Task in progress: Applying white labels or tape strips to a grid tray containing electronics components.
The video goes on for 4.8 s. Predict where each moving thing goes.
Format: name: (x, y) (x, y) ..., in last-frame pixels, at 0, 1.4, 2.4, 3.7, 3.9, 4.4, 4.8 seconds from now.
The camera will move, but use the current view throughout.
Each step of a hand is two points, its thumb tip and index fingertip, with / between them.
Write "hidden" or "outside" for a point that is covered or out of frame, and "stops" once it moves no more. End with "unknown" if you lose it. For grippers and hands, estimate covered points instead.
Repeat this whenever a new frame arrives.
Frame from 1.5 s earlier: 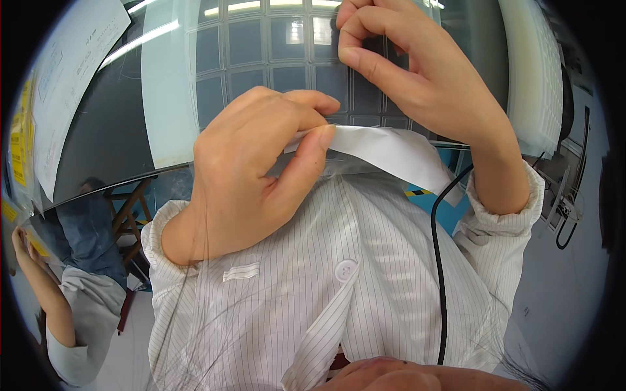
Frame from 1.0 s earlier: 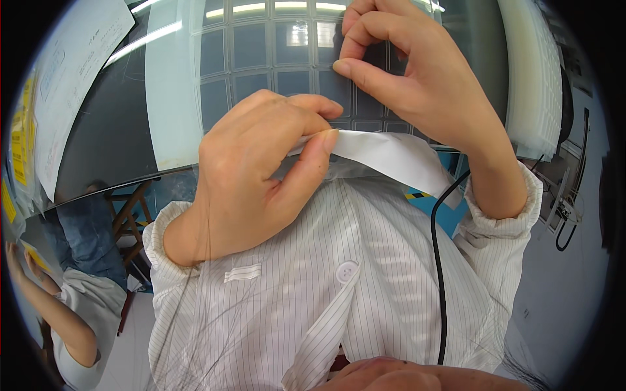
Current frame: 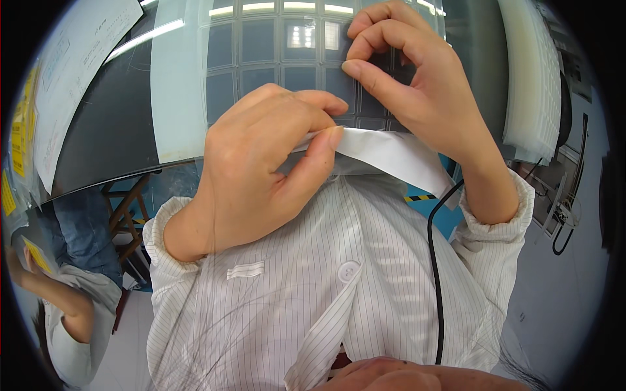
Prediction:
white label backing strip: (379, 149) hidden (428, 146) (420, 131) (420, 131) (426, 132) (391, 167)
right hand: (364, 80)/(375, 76) (363, 79)/(378, 71) (413, 36)/(418, 37) (394, 32)/(401, 34) (393, 28)/(400, 33) (413, 126)/(414, 102) (405, 155)/(414, 145)

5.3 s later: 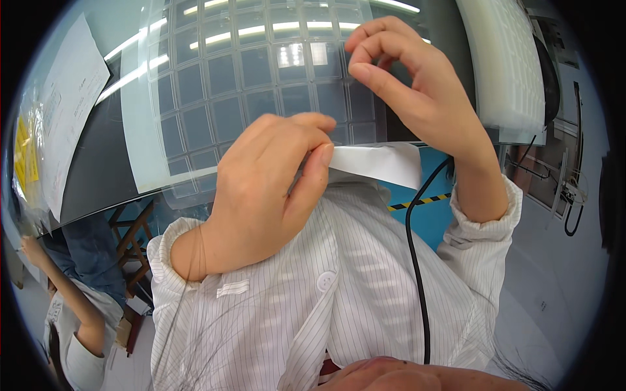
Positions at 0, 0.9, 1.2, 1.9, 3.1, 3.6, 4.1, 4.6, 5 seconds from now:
white label backing strip: (364, 161) (363, 155) (360, 155) (346, 158) (384, 184) (386, 182) (385, 181) (384, 178) (355, 166)
left hand: (320, 144)/(321, 143) (320, 136)/(319, 136) (314, 137)/(313, 137) (322, 148)/(321, 145) (341, 167)/(345, 171) (346, 164)/(348, 166) (347, 164)/(348, 166) (344, 164)/(347, 166) (311, 148)/(324, 162)
right hand: (361, 71)/(363, 68) (343, 94)/(354, 83) (335, 85)/(344, 81) (350, 136)/(349, 121) (380, 133)/(383, 123) (381, 130)/(389, 124) (383, 132)/(387, 128) (385, 119)/(388, 111) (371, 183)/(376, 151)

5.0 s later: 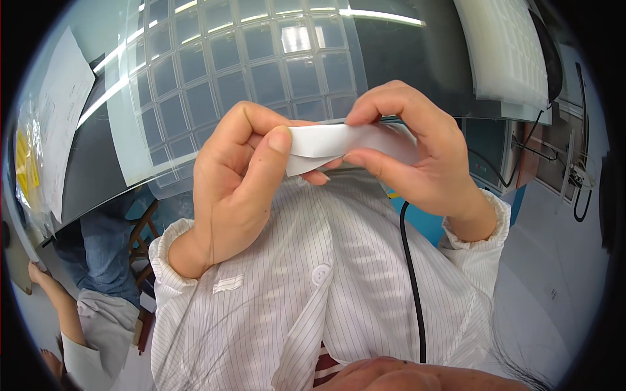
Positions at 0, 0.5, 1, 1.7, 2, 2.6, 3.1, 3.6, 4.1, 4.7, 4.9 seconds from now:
white label backing strip: (331, 140) (310, 150) (332, 166) (334, 160) (333, 160) (331, 160) (328, 159) (295, 158) (309, 146) (307, 136) (308, 136)
left hand: (276, 122)/(295, 137) (258, 138)/(276, 140) (287, 158)/(291, 159) (284, 147)/(292, 150) (288, 151)/(288, 154) (286, 145)/(292, 150) (289, 152)/(294, 151) (290, 170)/(300, 140) (259, 142)/(269, 125) (256, 135)/(263, 118) (259, 134)/(266, 117)
right hand: (354, 159)/(354, 122) (344, 154)/(347, 141) (340, 85)/(343, 85) (326, 109)/(332, 100) (324, 107)/(331, 99) (332, 92)/(331, 92) (328, 96)/(326, 84) (307, 145)/(297, 139) (282, 66)/(287, 60) (271, 62)/(280, 56) (272, 63)/(287, 54)

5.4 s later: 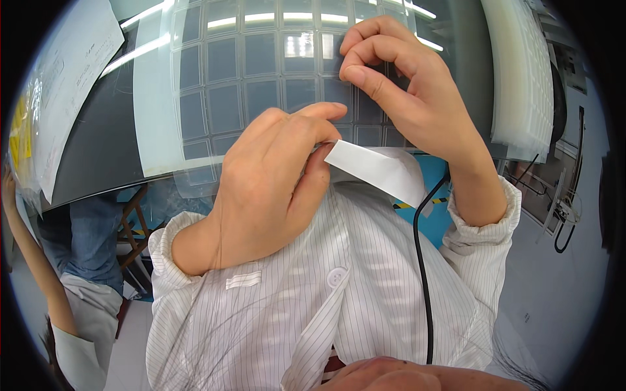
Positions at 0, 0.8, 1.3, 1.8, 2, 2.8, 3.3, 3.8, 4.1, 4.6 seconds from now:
white label backing strip: (366, 165) (355, 119) (419, 100) (344, 80) (363, 112) (322, 157) (321, 190) (205, 203) (202, 202) (198, 198)
left hand: (313, 148)/(329, 138) (276, 103)/(272, 37) (356, 145)/(361, 140) (253, 120)/(255, 61) (376, 140)/(388, 88) (306, 168)/(328, 136) (301, 190)/(311, 176) (314, 185)/(315, 180) (312, 182)/(316, 179) (309, 179)/(310, 175)
right hand: (352, 75)/(354, 72) (400, 116)/(364, 119) (513, 51)/(493, 30) (420, 98)/(398, 78) (388, 129)/(356, 100) (392, 159)/(386, 130) (377, 177)/(380, 168) (355, 110)/(361, 107) (357, 148)/(362, 138) (345, 133)/(355, 127)

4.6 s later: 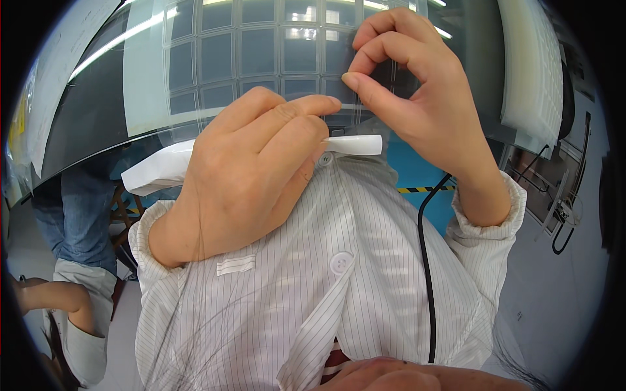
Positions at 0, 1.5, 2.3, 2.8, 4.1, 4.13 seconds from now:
white label backing strip: (186, 159) (129, 163) (132, 151) stops
left hand: (312, 141)/(313, 135) (242, 125)/(247, 113) (237, 107)/(235, 104) (243, 111)/(247, 95) (237, 104)/(238, 102) (237, 104)/(237, 102)
right hand: (354, 90)/(366, 84) (291, 33)/(300, 36) (271, 44)/(276, 36) (288, 28)/(296, 27) (277, 42)/(290, 37) (277, 42)/(287, 38)

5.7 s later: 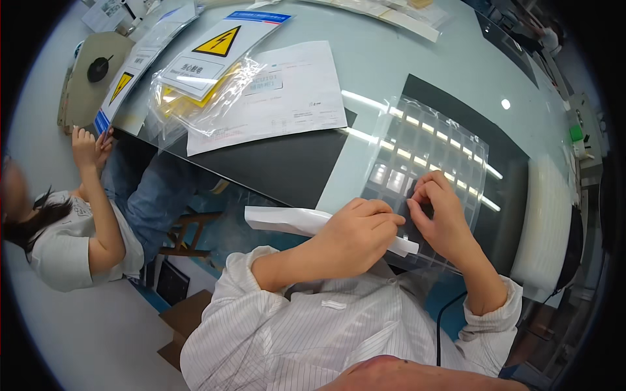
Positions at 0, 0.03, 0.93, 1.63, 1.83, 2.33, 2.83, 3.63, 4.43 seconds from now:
white label backing strip: (315, 223) (315, 223) (315, 216) (292, 216) (295, 213) (297, 212) (300, 210) (290, 205) (277, 204)
left hand: (386, 237)/(392, 232) (388, 238)/(394, 233) (383, 232)/(385, 229) (364, 229)/(368, 226) (366, 226)/(371, 223) (363, 222)/(365, 221) (366, 222)/(369, 220) (362, 214)/(365, 209) (346, 213)/(348, 212)
right hand: (412, 204)/(419, 203) (412, 203)/(419, 202) (408, 191)/(414, 187) (396, 237)/(397, 232) (403, 196)/(407, 196) (393, 186)/(396, 182) (393, 199)/(399, 196) (388, 208)/(385, 190) (383, 191)/(383, 190)

